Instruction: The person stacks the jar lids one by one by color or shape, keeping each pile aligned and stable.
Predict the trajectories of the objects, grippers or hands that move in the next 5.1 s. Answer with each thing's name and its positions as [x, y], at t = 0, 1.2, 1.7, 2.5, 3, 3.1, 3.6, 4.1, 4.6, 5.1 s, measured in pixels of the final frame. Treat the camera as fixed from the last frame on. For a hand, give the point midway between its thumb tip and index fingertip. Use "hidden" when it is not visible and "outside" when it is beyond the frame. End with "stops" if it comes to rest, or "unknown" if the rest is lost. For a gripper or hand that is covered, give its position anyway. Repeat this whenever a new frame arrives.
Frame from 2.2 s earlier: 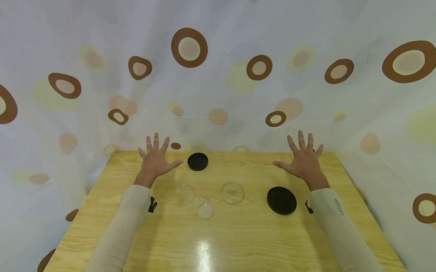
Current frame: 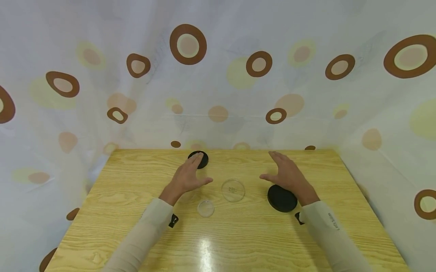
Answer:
large clear lid: [233, 190] [233, 190] [233, 190] [233, 190] [233, 190] [233, 190] [232, 193] [232, 199] [231, 206] [230, 212]
left hand: [213, 165] [224, 179] [227, 183] [230, 187] unknown
right hand: [268, 163] [254, 175] [250, 179] [246, 186] [243, 188] [243, 189] [243, 191] [242, 196] [241, 203] [240, 208]

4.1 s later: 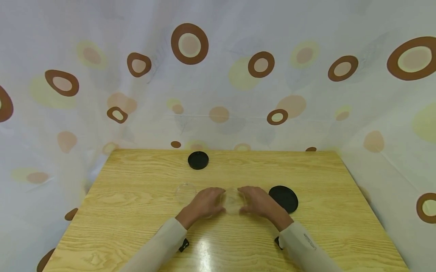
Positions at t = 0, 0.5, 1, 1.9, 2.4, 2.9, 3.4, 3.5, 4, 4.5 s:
large clear lid: [232, 200] [231, 208] [231, 213] stops
left hand: [230, 197] [228, 204] [228, 210] [227, 210] [220, 203] [211, 196] [199, 190] [197, 189] [190, 188] [184, 190]
right hand: [243, 197] [241, 204] [240, 209] [241, 211] [237, 202] [228, 195] [216, 191] [214, 189] [203, 186] [198, 189]

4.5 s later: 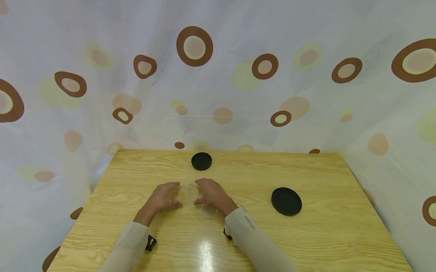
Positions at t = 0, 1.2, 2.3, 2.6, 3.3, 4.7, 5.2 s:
medium clear lid: [189, 193] [189, 194] [197, 191] [202, 191] [214, 195] [229, 206] [232, 211]
left hand: [188, 191] [190, 191] [198, 188] [203, 188] [214, 191] [228, 203] [231, 208]
right hand: [201, 189] [200, 191] [208, 188] [213, 187] [224, 191] [237, 202] [241, 208]

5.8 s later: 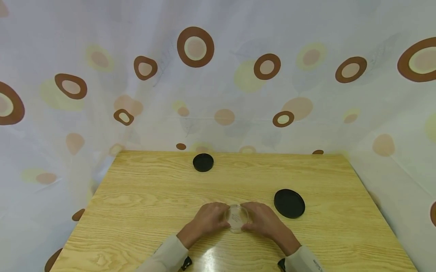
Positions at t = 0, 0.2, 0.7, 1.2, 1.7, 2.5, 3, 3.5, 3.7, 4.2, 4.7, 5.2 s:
left hand: [235, 214] [235, 214] [232, 212] [229, 210] [221, 208] [215, 209] [212, 209] [212, 209] [212, 209] [211, 208] [214, 207] [221, 205]

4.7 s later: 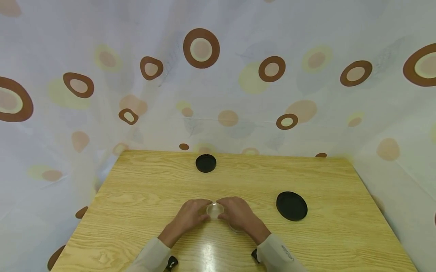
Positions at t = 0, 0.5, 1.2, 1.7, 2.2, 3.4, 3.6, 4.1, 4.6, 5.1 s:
small clear lid: [215, 211] [221, 210] [232, 213] [236, 214] [239, 217] stops
left hand: [217, 207] [223, 206] [234, 208] [236, 211] [239, 214] [238, 210] [240, 210] [249, 207] [257, 204] [264, 201]
right hand: [223, 207] [229, 207] [239, 209] [243, 211] [246, 214] [244, 214] [247, 215] [258, 210] [273, 206] [282, 204]

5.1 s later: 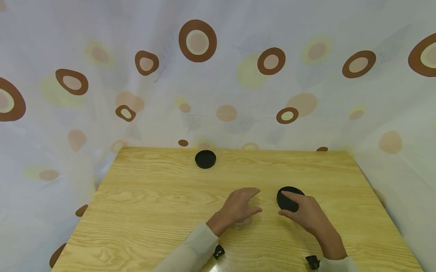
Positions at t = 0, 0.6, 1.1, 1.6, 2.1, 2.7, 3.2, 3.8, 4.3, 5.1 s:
left hand: [264, 197] [269, 194] [277, 194] [280, 198] [282, 198] [283, 202] [282, 201] [283, 202] [283, 200] [276, 203]
right hand: [282, 200] [292, 197] [302, 195] [308, 195] [311, 198] [308, 198] [307, 200] [307, 201] [306, 203] [296, 204]

